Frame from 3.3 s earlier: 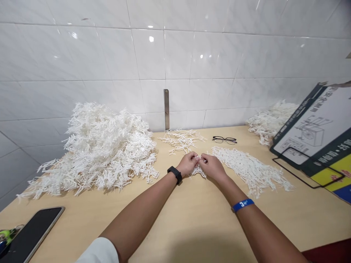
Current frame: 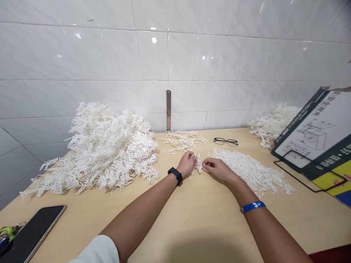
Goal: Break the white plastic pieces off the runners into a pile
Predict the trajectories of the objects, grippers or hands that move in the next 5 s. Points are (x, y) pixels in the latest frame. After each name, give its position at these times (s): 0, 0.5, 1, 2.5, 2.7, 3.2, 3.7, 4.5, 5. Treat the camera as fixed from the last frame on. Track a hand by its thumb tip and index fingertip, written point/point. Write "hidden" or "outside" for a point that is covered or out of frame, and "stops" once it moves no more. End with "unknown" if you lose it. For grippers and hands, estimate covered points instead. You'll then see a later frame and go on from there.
bunch of white plastic runners with pieces: (197, 164) (206, 166) (204, 167) (203, 172) (202, 171) (203, 169) (204, 171) (202, 169) (202, 167)
left hand: (195, 155)/(195, 158) (205, 164)/(204, 165) (202, 163)/(198, 168) (204, 167)/(204, 172) (204, 165)/(203, 173) (205, 165)/(199, 171) (205, 166)/(203, 173) (203, 163)/(199, 169) (201, 162)/(203, 168)
right hand: (204, 166)/(202, 168) (207, 160)/(205, 162) (206, 158)/(204, 161) (204, 164)/(207, 170) (202, 163)/(204, 169) (222, 154)/(217, 152) (205, 163)/(205, 167) (203, 161)/(204, 165) (202, 161)/(204, 167)

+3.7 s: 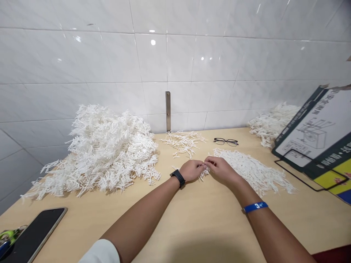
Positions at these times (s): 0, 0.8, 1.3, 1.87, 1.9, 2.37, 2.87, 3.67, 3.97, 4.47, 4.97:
right hand: (205, 163)/(205, 168) (203, 161)/(204, 165) (203, 161)/(204, 167) (217, 152)/(216, 158) (220, 151)/(219, 157) (214, 154)/(210, 154) (205, 161)/(204, 164) (213, 155)/(211, 160) (218, 156)/(215, 156) (203, 161)/(203, 166) (203, 161)/(208, 169)

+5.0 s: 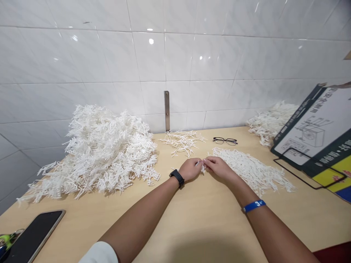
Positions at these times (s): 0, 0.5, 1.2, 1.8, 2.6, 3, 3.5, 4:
right hand: (203, 160)/(208, 169) (207, 158)/(214, 164) (208, 157)/(208, 162) (206, 158)/(207, 164) (221, 152)/(219, 158) (220, 153)/(216, 151) (203, 159)/(202, 161) (206, 155)/(205, 159)

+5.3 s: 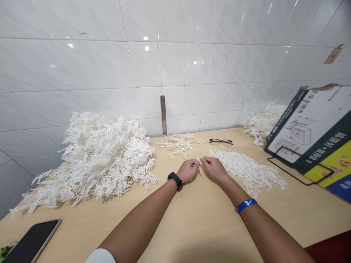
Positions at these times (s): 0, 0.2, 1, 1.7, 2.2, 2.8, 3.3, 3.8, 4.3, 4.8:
bunch of white plastic runners with pieces: (199, 164) (199, 164) (197, 163) (195, 163) (194, 162) (190, 164) (189, 165) (191, 163) stops
left hand: (200, 162)/(196, 169) (200, 162)/(196, 168) (199, 161)/(196, 169) (195, 159)/(193, 166) (196, 157)/(193, 165) (194, 157)/(192, 163) (193, 158)/(189, 160) (194, 155)/(195, 158) (197, 155)/(199, 157) (198, 156)/(200, 158)
right hand: (201, 160)/(207, 167) (201, 158)/(207, 166) (208, 153)/(215, 164) (196, 167)/(205, 172) (196, 166)/(204, 170) (192, 164)/(194, 174) (191, 164)/(194, 174) unknown

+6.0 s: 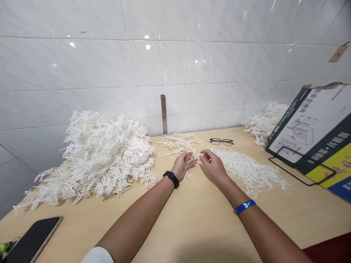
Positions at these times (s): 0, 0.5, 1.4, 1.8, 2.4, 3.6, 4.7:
bunch of white plastic runners with pieces: (191, 159) (197, 159) (188, 171) (192, 168) (199, 166) (188, 157) (192, 161)
left hand: (187, 152)/(193, 154) (185, 147)/(194, 149) (191, 163)/(193, 165) (192, 159)/(196, 161) (200, 166)/(199, 164) (190, 154)/(187, 157) (197, 160)/(190, 162)
right hand: (202, 156)/(201, 154) (201, 163)/(197, 158) (190, 175)/(187, 175) (193, 171)/(195, 172) (200, 161)/(204, 166) unknown

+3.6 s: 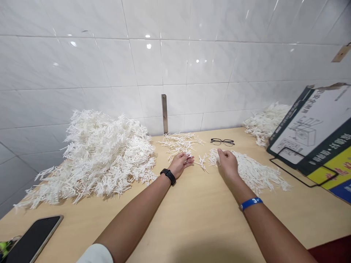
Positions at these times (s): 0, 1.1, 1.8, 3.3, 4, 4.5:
bunch of white plastic runners with pieces: (188, 157) (192, 161) (195, 162) (190, 167) (186, 163) (181, 146)
left hand: (190, 154)/(188, 157) (197, 160)/(191, 162) (197, 160)/(192, 162) (193, 163)/(192, 165) (189, 155)/(186, 157) (182, 136)/(182, 139)

